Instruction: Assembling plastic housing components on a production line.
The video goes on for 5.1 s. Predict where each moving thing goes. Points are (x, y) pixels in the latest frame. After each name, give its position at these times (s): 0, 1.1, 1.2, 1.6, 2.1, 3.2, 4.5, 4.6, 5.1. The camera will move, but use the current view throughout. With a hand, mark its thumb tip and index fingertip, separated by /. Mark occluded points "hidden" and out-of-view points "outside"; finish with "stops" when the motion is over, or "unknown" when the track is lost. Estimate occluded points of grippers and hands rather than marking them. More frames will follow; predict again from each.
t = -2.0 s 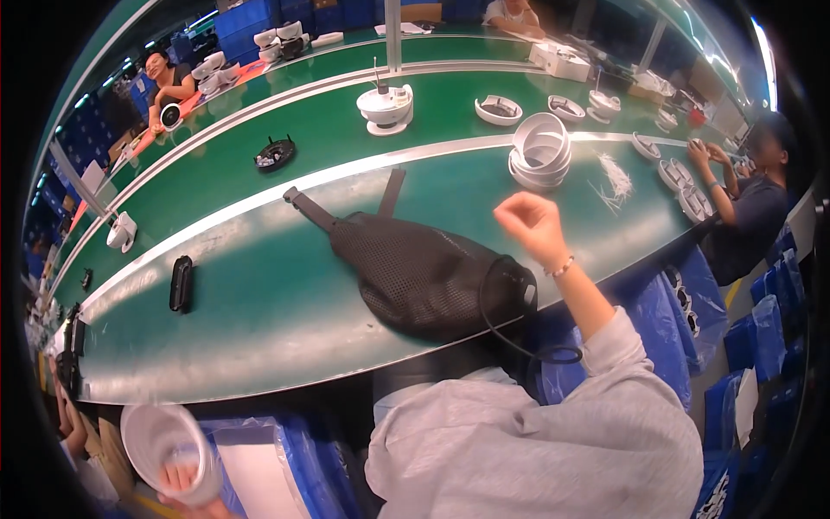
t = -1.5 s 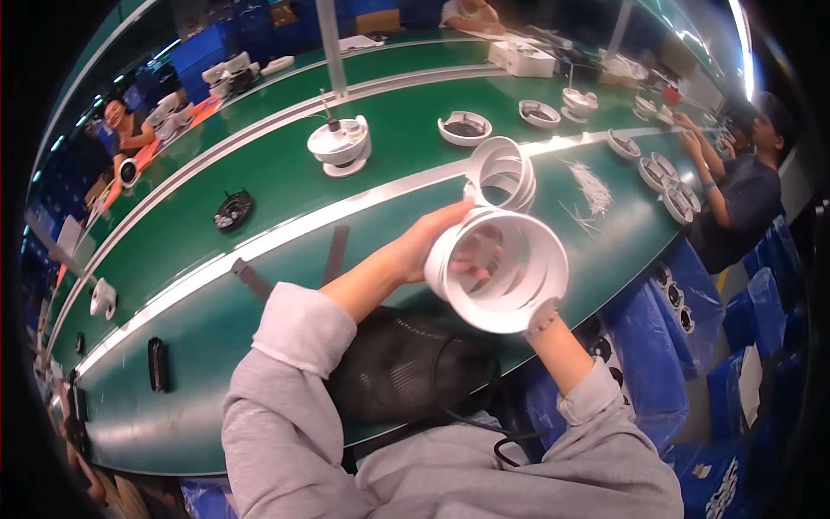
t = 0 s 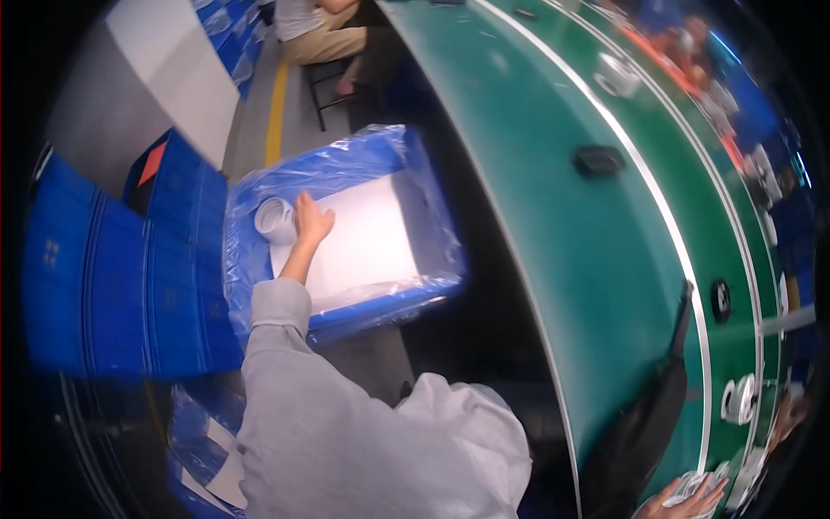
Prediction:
stack of white plastic rings: (275, 221) (306, 240) (308, 256) (344, 202) (686, 509) (703, 454) (697, 447) stops
black disc with circuit board: (721, 300) (721, 300) (721, 300) (721, 300) (721, 300) (721, 300) (730, 393) (737, 383) (705, 277)
left hand: (334, 211)/(307, 189) (325, 250)/(319, 244) (330, 257)/(325, 252) (358, 237)/(358, 199) (697, 500)/(700, 497) (702, 429)/(703, 420) (732, 380)/(730, 371) (741, 364)/(738, 356) (711, 266)/(709, 258)
right hand: (682, 476)/(717, 473) (708, 448)/(722, 438) (709, 445)/(724, 434) (693, 466)/(713, 452) (657, 516)/(691, 480) (701, 474)/(726, 476) (708, 479)/(716, 479) (712, 474)/(720, 474) (723, 466)/(728, 464)

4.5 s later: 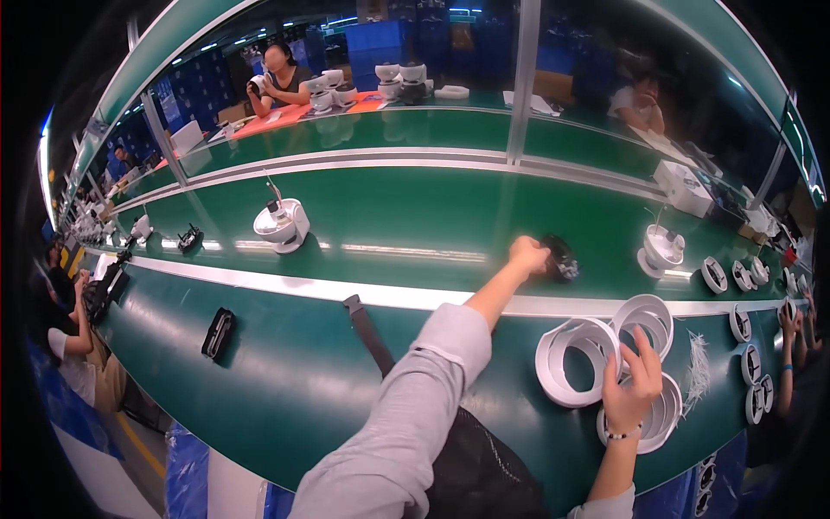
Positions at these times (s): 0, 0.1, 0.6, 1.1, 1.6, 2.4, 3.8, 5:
black disc with circuit board: (558, 258) (546, 252) (376, 295) (330, 329) (324, 340) (378, 335) (401, 346) (405, 338)
white plastic housing ring: hidden hidden hidden (453, 349) (425, 350) (400, 326) (403, 342) (407, 337)
left hand: (547, 248)/(538, 245) (530, 237)/(521, 235) (351, 306)/(350, 295) (311, 345)/(310, 334) (313, 362)/(307, 344) (335, 314)/(409, 310) (355, 302)/(421, 310) (362, 287)/(426, 300)
right hand: (621, 357)/(628, 346) (615, 353)/(622, 344) (614, 338)/(618, 328) (483, 320)/(491, 322) (408, 384)/(433, 311) (380, 366)/(452, 287) (382, 385)/(446, 306) (389, 382)/(452, 300)

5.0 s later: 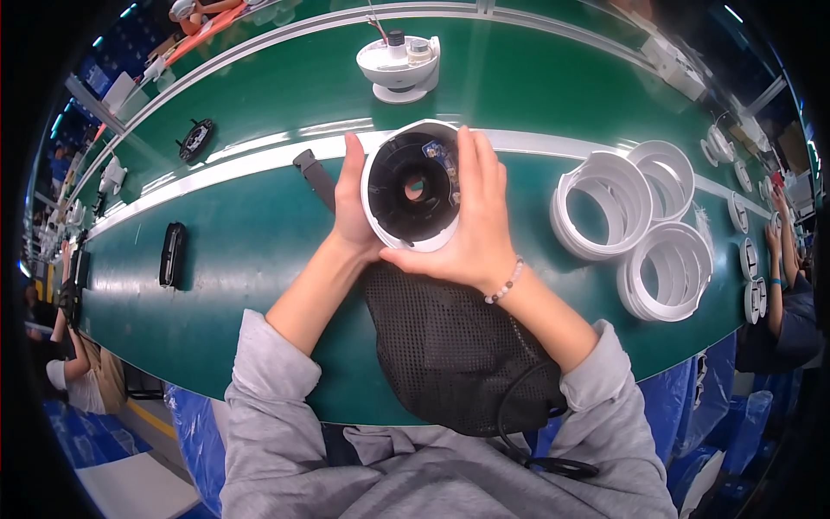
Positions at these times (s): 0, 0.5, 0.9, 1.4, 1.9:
black disc with circuit board: (414, 187) (418, 182) (415, 166) (427, 144) (430, 143)
white plastic housing ring: (414, 187) (417, 185) (417, 162) (428, 142) (432, 143)
left hand: (346, 132)/(433, 138) (367, 125)/(439, 138) (353, 126)/(416, 122) (375, 109)/(388, 114) (378, 118)/(389, 117)
right hand: (396, 252)/(471, 133) (402, 254)/(475, 127) (433, 191)/(478, 121) (465, 152)/(450, 166) (461, 168)/(452, 158)

